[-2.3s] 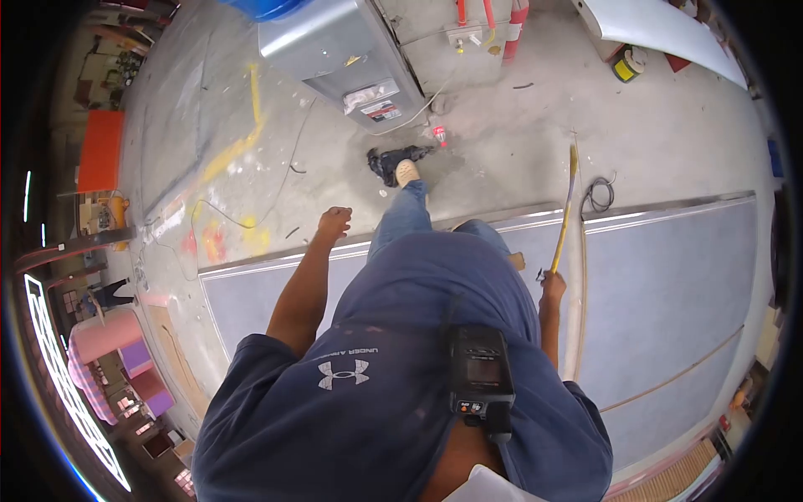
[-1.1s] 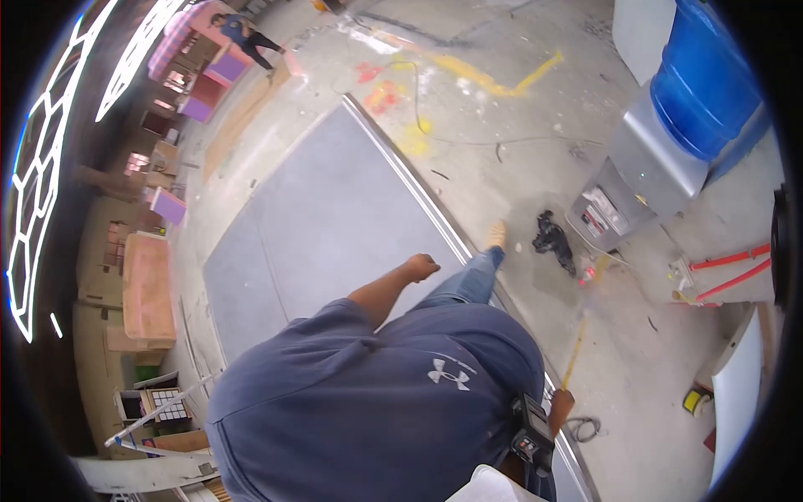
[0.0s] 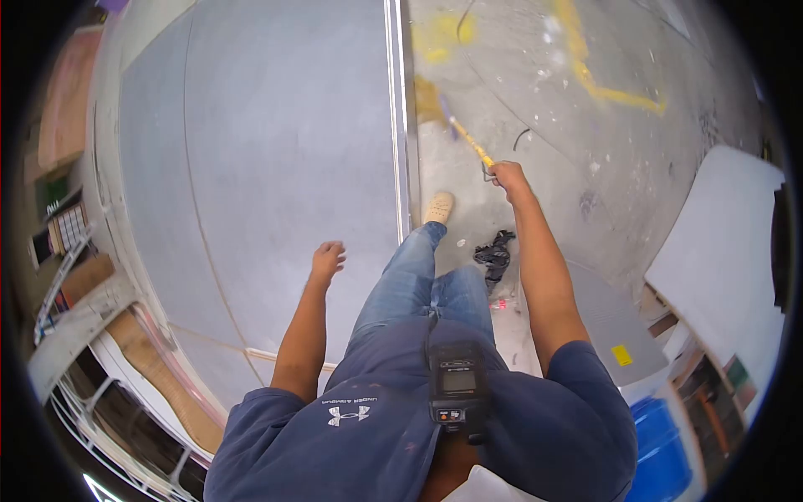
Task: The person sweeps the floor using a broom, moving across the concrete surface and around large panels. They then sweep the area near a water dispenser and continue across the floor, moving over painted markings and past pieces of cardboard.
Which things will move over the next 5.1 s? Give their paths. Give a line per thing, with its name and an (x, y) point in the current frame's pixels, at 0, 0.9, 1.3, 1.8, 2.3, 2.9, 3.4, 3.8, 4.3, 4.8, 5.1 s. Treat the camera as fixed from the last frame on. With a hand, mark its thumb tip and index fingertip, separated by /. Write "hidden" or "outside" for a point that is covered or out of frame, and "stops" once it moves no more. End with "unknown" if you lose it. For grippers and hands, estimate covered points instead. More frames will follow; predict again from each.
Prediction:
yellow-handled broom: (462, 132) (553, 12) (590, 201) (612, 38) outside outside outside outside outside outside outside
left hand: (341, 245)/(341, 246) (395, 255)/(394, 258) (442, 141)/(434, 147) (417, 42)/(409, 51) (380, 27)/(378, 39) (407, 27)/(406, 38) (463, 57)/(461, 68) (499, 57)/(494, 69) (509, 33)/(508, 45) outside outside
right hand: (489, 173)/(489, 175) (568, 83)/(570, 89) (568, 219)/(565, 220) (595, 75)/(592, 78) (552, 39)/(552, 47) (576, 6)/(575, 12) (566, 12)/(568, 15) outside outside outside outside

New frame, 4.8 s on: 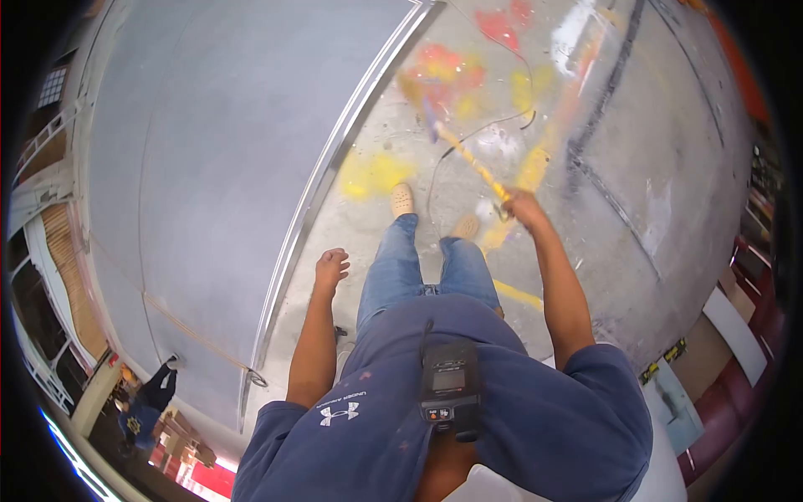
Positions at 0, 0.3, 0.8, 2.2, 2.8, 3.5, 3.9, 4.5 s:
yellow-handled broom: (454, 143) (487, 154) (617, 142) (567, 14) (617, 65) outside outside outside
left hand: (342, 253)/(343, 252) (362, 254)/(361, 253) (479, 222)/(471, 222) (474, 70)/(465, 78) (468, 82)/(460, 93) (550, 38)/(541, 45) (537, 42)/(530, 50) outside
right hand: (505, 206)/(502, 190) (528, 201)/(527, 190) (611, 207)/(610, 198) (585, 56)/(582, 57) (616, 66)/(615, 67) (624, 32)/(617, 31) outside outside

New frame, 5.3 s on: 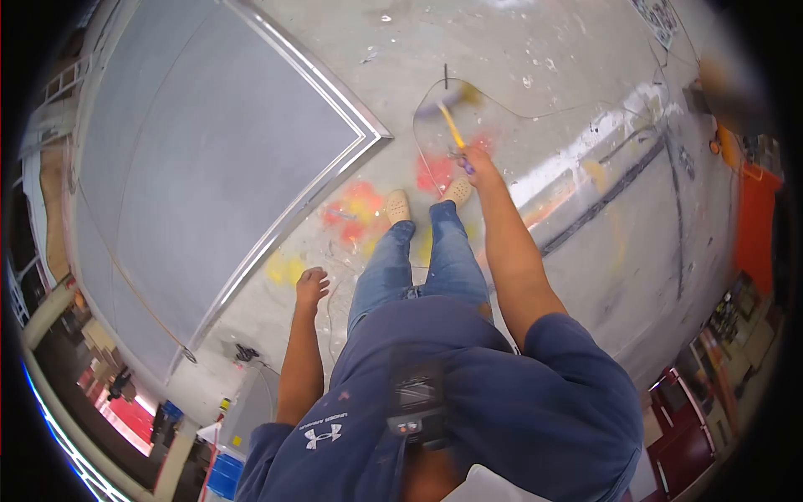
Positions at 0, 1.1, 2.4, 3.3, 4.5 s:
yellow-handled broom: (449, 122) (601, 228) (703, 175) (695, 106) outside
left hand: (321, 272)/(322, 270) (461, 172)/(448, 173) (633, 74)/(620, 73) (664, 82)/(654, 82) (644, 21)/(634, 23)
right hand: (462, 149)/(461, 153) (597, 230)/(595, 231) (692, 184)/(689, 185) (692, 116)/(689, 118) (676, 29)/(671, 26)

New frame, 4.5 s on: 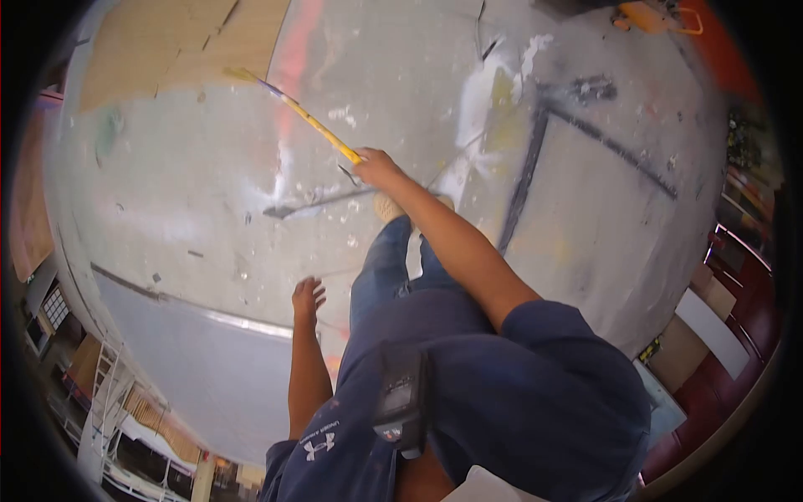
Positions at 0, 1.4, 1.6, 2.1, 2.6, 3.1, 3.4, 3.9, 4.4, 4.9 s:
yellow-handled broom: (301, 113) outside (471, 14) (224, 126) (296, 19) (170, 118) (136, 144) (276, 173) (132, 189) (212, 270)
long dark strip with crumpled end: (320, 201) (320, 201) (320, 201) (320, 201) (320, 201) (320, 201) (320, 201) (320, 201) (106, 256) (121, 212)
left hand: (312, 281)/(313, 279) (343, 151)/(345, 159) (322, 170)/(328, 173) (309, 295)/(318, 292) (334, 279)/(344, 274) (264, 236)/(275, 234) (244, 210)/(255, 207) (306, 193)/(319, 187) (298, 207)/(311, 200) (299, 236)/(308, 228)
right hand: (357, 168)/(355, 158) (521, 35)/(516, 33) (502, 60)/(504, 58) (282, 108)/(283, 107) (323, 22)/(324, 23) (182, 118)/(183, 117) (161, 108)/(165, 106) (265, 134)/(267, 131) (142, 164)/(144, 159) (189, 227)/(193, 221)

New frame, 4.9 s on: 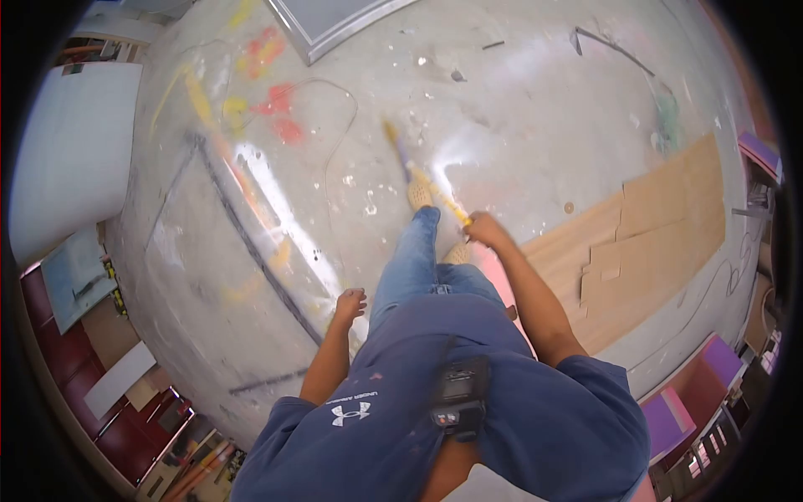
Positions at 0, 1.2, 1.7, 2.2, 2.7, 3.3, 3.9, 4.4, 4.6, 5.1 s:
yellow-handled broom: (424, 179) (586, 41) (552, 72) (563, 15) outside outside outside outside outside outside
left hand: (362, 289)/(362, 290) (441, 112)/(436, 121) (456, 72)/(447, 80) (442, 63)/(438, 72) (373, 29)/(373, 40) outside outside outside outside outside
right hand: (468, 228)/(470, 226) (592, 74)/(595, 76) (571, 98)/(570, 102) (575, 54)/(573, 55) (436, 7)/(437, 12) outside (567, 23)/(567, 25) outside outside outside

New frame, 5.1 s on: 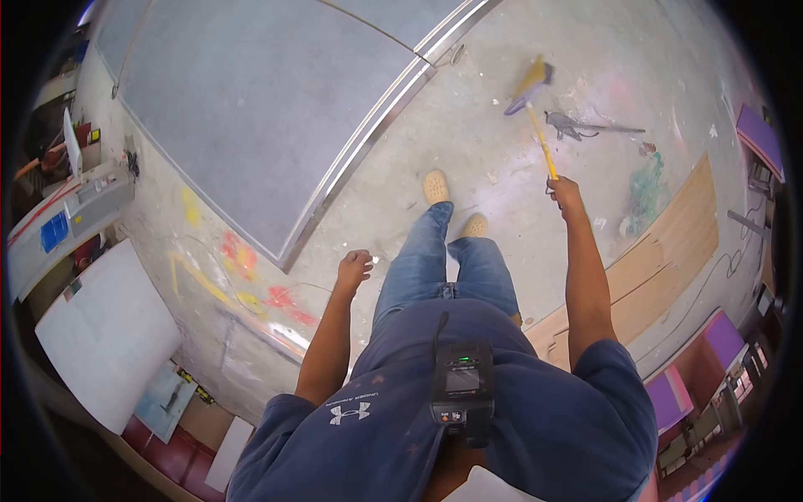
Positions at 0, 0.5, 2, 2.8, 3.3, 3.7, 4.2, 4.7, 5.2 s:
yellow-handled broom: (536, 125) (460, 98) (538, 82) (651, 121) (551, 259) (624, 134) (678, 71) (583, 138) (690, 78)
long dark strip with crumpled end: (588, 127) (588, 127) (588, 127) (588, 127) (588, 127) (588, 127) (688, 53) (719, 52) (719, 52)
small dark square scrap: (547, 73) (627, 60) (627, 60) (627, 60) (627, 60) (627, 60) (627, 60) (627, 60) hidden
left hand: (366, 255)/(367, 253) (370, 238)/(370, 237) (457, 176)/(449, 180) (512, 105)/(500, 108) (584, 31)/(572, 31) outside outside outside outside
right hand: (545, 184)/(545, 186) (496, 146)/(496, 149) (566, 158)/(564, 160) (636, 195)/(636, 191) (522, 253)/(518, 254) (605, 105)/(603, 109) (658, 83)/(655, 84) (564, 122)/(562, 126) (672, 86)/(667, 85)

